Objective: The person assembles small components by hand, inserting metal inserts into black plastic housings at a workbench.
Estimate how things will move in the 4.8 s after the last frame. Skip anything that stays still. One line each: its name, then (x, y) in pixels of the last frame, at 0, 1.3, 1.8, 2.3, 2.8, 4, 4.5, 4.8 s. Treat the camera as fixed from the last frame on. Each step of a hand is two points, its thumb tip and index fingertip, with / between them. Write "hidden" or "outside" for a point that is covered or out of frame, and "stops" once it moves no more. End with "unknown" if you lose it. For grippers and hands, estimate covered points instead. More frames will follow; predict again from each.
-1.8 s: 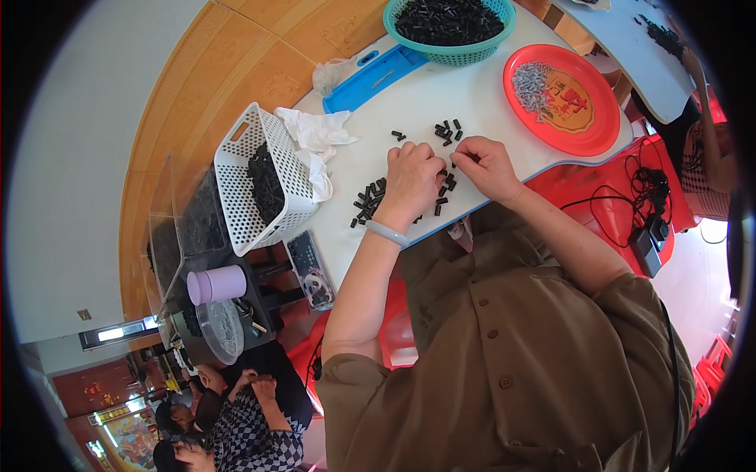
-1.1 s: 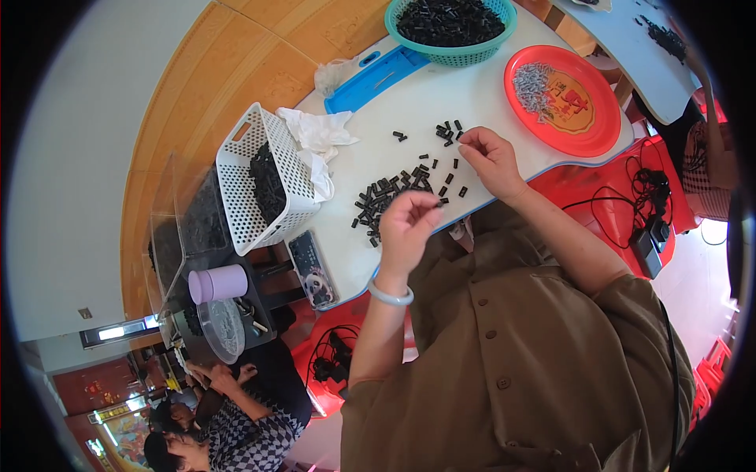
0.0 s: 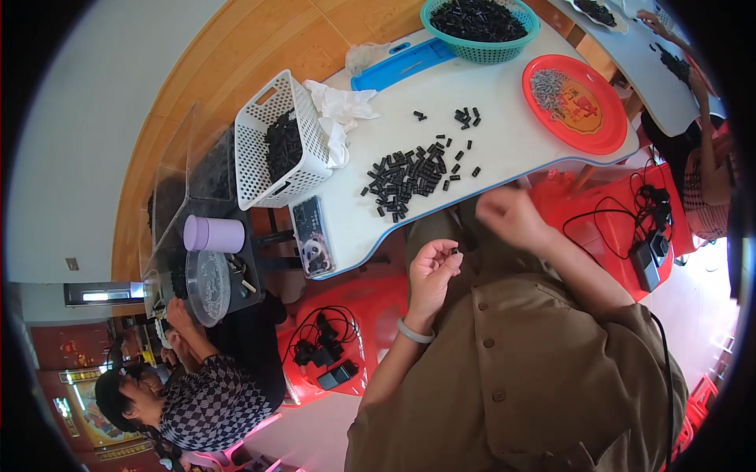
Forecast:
black cylindrical plastic housing: (455, 250) (452, 248) (476, 317) (475, 283) (474, 257) (505, 198) (495, 197) (489, 197)
left hand: (459, 257)/(455, 246) (458, 253)/(449, 240) (488, 333)/(455, 288) (483, 315)/(462, 288) (477, 263)/(472, 250) (515, 209)/(518, 185) (488, 204)/(491, 191) (504, 189)/(508, 179)
right hand: (479, 218)/(481, 206) (490, 247)/(485, 207) (498, 307)/(481, 299) (491, 317)/(472, 309) (491, 265)/(484, 262) (553, 120)/(550, 117) (554, 123)/(552, 118) (558, 118)/(559, 110)

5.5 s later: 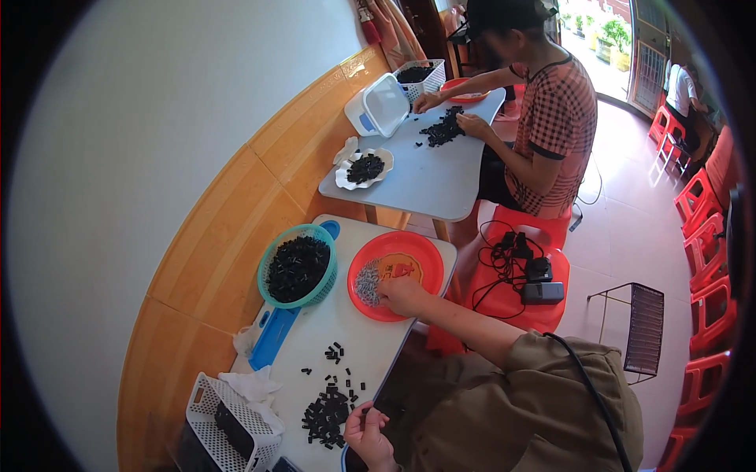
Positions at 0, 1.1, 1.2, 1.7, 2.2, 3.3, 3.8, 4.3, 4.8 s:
left hand: (372, 410)/(370, 402) (381, 414)/(379, 408) (381, 413)/(379, 408) (384, 413)/(384, 407) (388, 410)/(386, 407) (357, 404)/(357, 402) (366, 406)/(363, 405) (369, 411)/(367, 409) (353, 411)/(355, 412)
right hand: (383, 303)/(385, 299) (388, 305)/(384, 302) (386, 305)/(384, 301) (386, 301)/(383, 298) (384, 302)/(380, 299) (358, 396)/(353, 396) (366, 400)/(358, 401) (370, 406)/(358, 403) (354, 408)/(342, 405)

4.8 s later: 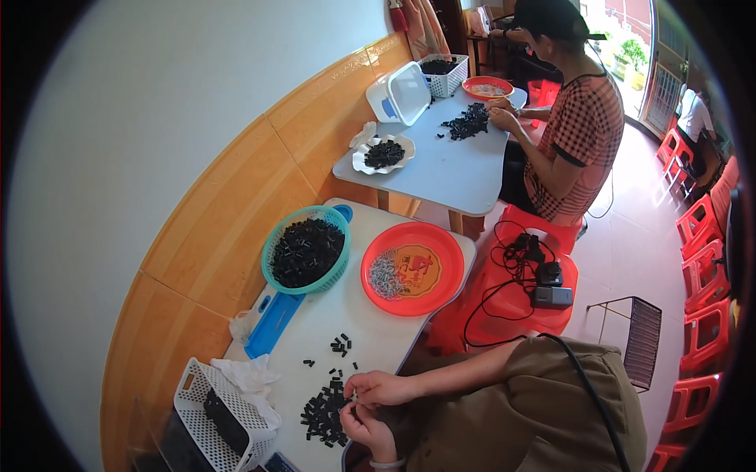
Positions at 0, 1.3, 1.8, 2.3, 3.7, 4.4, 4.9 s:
black cylindrical plastic housing: hidden (339, 422) hidden hidden (361, 430) (366, 427) (369, 425)
left hand: (358, 406)/(359, 407) (341, 419)/(342, 419) (344, 417)/(346, 414) (348, 406)/(354, 407) (368, 428)/(367, 427) (385, 429)/(371, 432) (375, 427)/(370, 417)
right hand: (361, 403)/(348, 400) (347, 417)/(349, 415) (357, 418)/(362, 411) (366, 396)/(369, 393) (379, 427)/(363, 427) (371, 430)/(354, 433) (350, 354)/(344, 350)

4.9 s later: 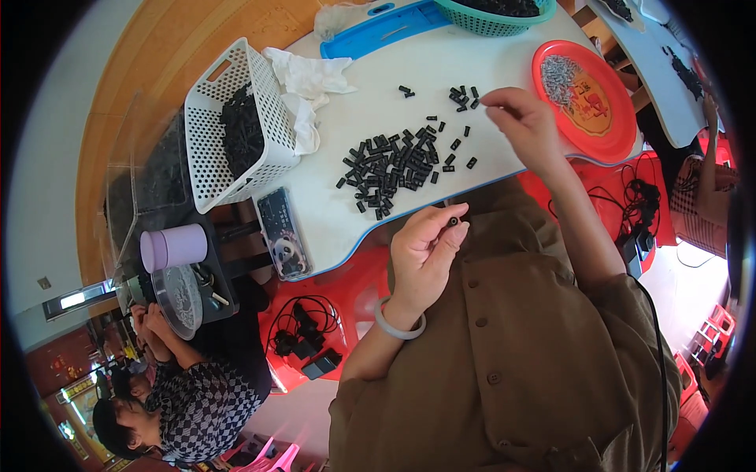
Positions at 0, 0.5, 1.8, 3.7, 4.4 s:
black cylindrical plastic housing: (454, 221) (440, 220) (469, 246) (467, 230) hidden
black cylindrical plastic housing: (442, 126) hidden (476, 232) hidden hidden
left hand: (462, 230)/(463, 211) (448, 228)/(449, 215) (482, 261)/(477, 250) (478, 233)/(479, 210) (471, 237)/(470, 219)
right hand: (486, 116)/(481, 106) (446, 129)/(442, 127) (491, 225)/(477, 214) (473, 221)/(468, 236) (461, 233)/(468, 238)

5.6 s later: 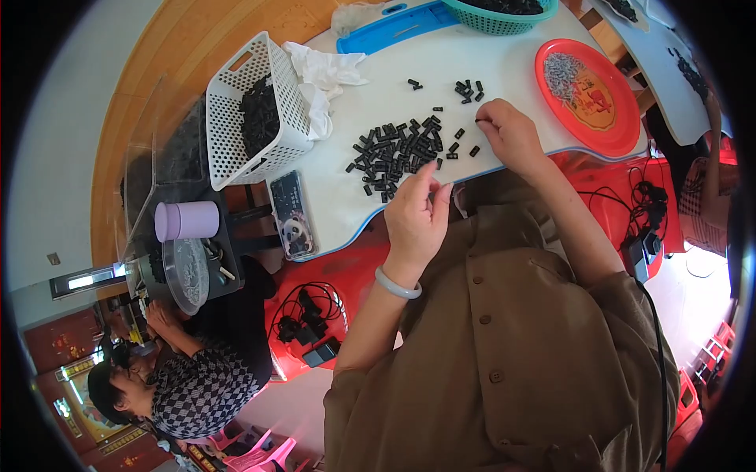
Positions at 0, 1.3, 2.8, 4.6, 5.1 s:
black cylindrical plastic housing: hidden (519, 186) hidden hidden (485, 193)
left hand: (444, 188)/(435, 169) (527, 206)/(523, 162) (485, 202)/(494, 192) unknown
right hand: (482, 128)/(481, 122) (502, 126)/(500, 122) (573, 105)/(564, 108) (582, 93)/(580, 93) (571, 105)/(574, 104)

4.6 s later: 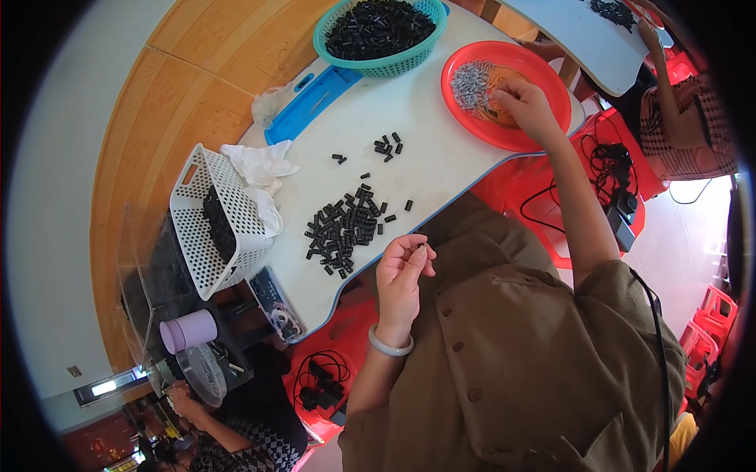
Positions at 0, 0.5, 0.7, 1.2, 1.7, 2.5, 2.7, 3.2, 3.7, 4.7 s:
black cylindrical plastic housing: hidden (424, 243) (423, 240) (434, 239) (435, 258) (420, 274) (414, 274) (397, 271) (395, 276) (406, 272)
black cylindrical plastic housing: hidden hidden hidden hidden hidden hidden hidden hidden (397, 225) (408, 254)
small silver metal insert: hidden hidden hidden hidden (454, 231) (412, 279) (407, 277) (398, 271) (396, 276) (406, 272)
right hand: (497, 97)/(496, 97) (491, 113)/(495, 110) (495, 95)/(496, 102) (502, 87)/(498, 97) (453, 206)/(452, 228) (411, 278)/(423, 261) (410, 280)/(417, 263) (389, 199)/(385, 212) (396, 218)/(384, 218) (414, 242)/(401, 240)

